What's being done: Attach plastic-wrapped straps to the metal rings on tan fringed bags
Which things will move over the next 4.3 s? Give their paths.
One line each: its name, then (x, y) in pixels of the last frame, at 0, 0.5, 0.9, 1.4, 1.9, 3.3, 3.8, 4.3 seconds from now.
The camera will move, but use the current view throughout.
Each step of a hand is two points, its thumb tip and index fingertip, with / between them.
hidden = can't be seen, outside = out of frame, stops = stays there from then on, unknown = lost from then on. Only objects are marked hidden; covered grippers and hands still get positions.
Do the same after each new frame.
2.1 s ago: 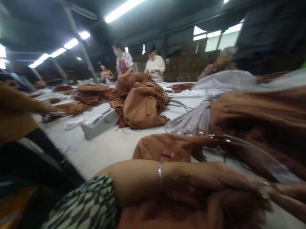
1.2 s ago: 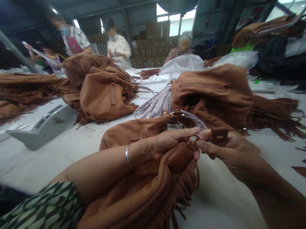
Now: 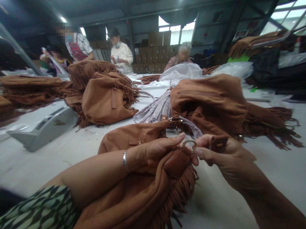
tan fringed bag: (141, 182) (140, 183) (140, 183) (140, 183) (142, 183) (137, 190) (135, 187) (134, 185)
plastic-wrapped strap: (192, 127) (196, 127) (196, 126) (193, 127) (192, 128) (194, 133) (200, 132) (206, 132)
left hand: (186, 138)/(195, 157) (195, 142)/(199, 162) (199, 150)/(197, 162) (185, 144)/(194, 152) (184, 144)/(197, 157) (194, 161)/(196, 164) unknown
right hand: (191, 149)/(195, 153) (194, 153)/(202, 161) (195, 154)/(200, 159) (192, 151)/(196, 154) (191, 148)/(199, 157) (199, 146)/(205, 165) unknown

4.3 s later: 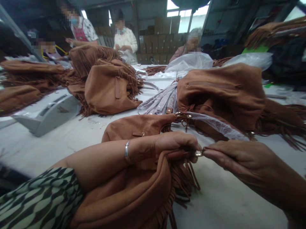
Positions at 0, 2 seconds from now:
tan fringed bag: (138, 175) (142, 170)
left hand: (199, 150)/(198, 159) (210, 157)/(195, 168)

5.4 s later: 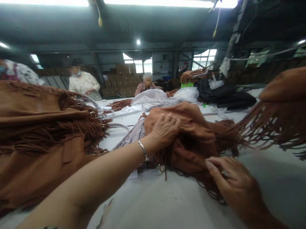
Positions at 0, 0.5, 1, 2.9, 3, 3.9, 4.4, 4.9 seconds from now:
tan fringed bag: (184, 127) (154, 76) (46, 141) hidden hidden hidden hidden hidden
left hand: (177, 130)/(180, 124) (139, 62)/(138, 73) unknown
right hand: (210, 164)/(208, 164) (234, 159)/(233, 149) (219, 157)/(215, 152) (205, 215)/outside (204, 222)/(190, 219) outside (226, 221)/outside (226, 168)/(227, 177)

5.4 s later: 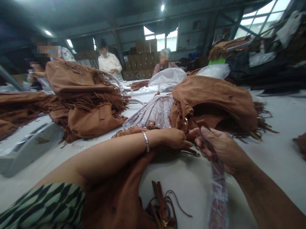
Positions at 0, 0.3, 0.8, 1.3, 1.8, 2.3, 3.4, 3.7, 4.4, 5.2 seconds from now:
tan fringed bag: (122, 184) (122, 184) (117, 185) (106, 184) (118, 183) (123, 175) (120, 177) stops
plastic-wrapped strap: (219, 191) (231, 195) (216, 194) (211, 192) (205, 189) (200, 182) (201, 182) (197, 181) (199, 187) (197, 188)
left hand: (195, 147)/(182, 146) (191, 150)/(184, 145) (178, 142)/(178, 137) (183, 135)/(177, 138) (181, 148)/(177, 145) (182, 150)/(181, 142) (182, 150)/(176, 147) (182, 149)/(178, 146) (183, 160)/(178, 155) (182, 152)/(177, 148)
right hand: (200, 127)/(192, 134) (205, 128)/(194, 133) (188, 135)/(188, 138) (190, 133)/(186, 131) (197, 126)/(186, 132) (185, 139)/(185, 139) (184, 140)/(188, 143) (178, 143)/(187, 147) (176, 143)/(184, 149) (177, 137)/(183, 146)

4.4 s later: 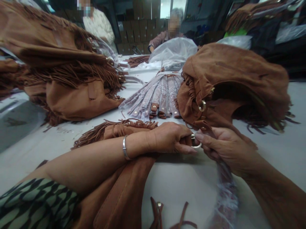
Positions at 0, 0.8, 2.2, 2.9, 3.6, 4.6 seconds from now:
plastic-wrapped strap: (227, 194) (223, 194) (240, 199) (240, 200) (228, 198) (232, 202)
left hand: (197, 154)/(190, 146) (198, 145)/(189, 138) (203, 143)/(184, 137) (195, 146)/(185, 137) (194, 150)/(186, 142) (196, 157)/(187, 147)
right hand: (194, 134)/(200, 141) (195, 127)/(199, 137) (211, 125)/(210, 138) (204, 145)/(212, 156) (201, 141)/(209, 153) (203, 140)/(215, 152)

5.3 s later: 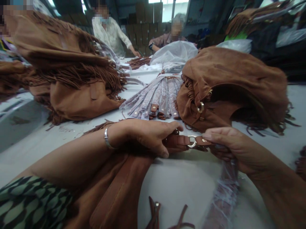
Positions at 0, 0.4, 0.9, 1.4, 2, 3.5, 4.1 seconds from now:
plastic-wrapped strap: (226, 194) (226, 193) (224, 193) (224, 199) (242, 192) (242, 199) (241, 197)
left hand: (167, 156)/(185, 131) (196, 151)/(185, 146) (193, 149)/(184, 142) (186, 130)/(178, 130) (185, 131)/(178, 131) (191, 162)/(181, 146) (188, 156)/(182, 146)
right hand: (201, 133)/(211, 144) (201, 132)/(211, 145) (199, 139)/(208, 150) (188, 148)/(187, 152) (190, 136)/(192, 147) (193, 142)/(200, 153) (191, 140)/(201, 152)

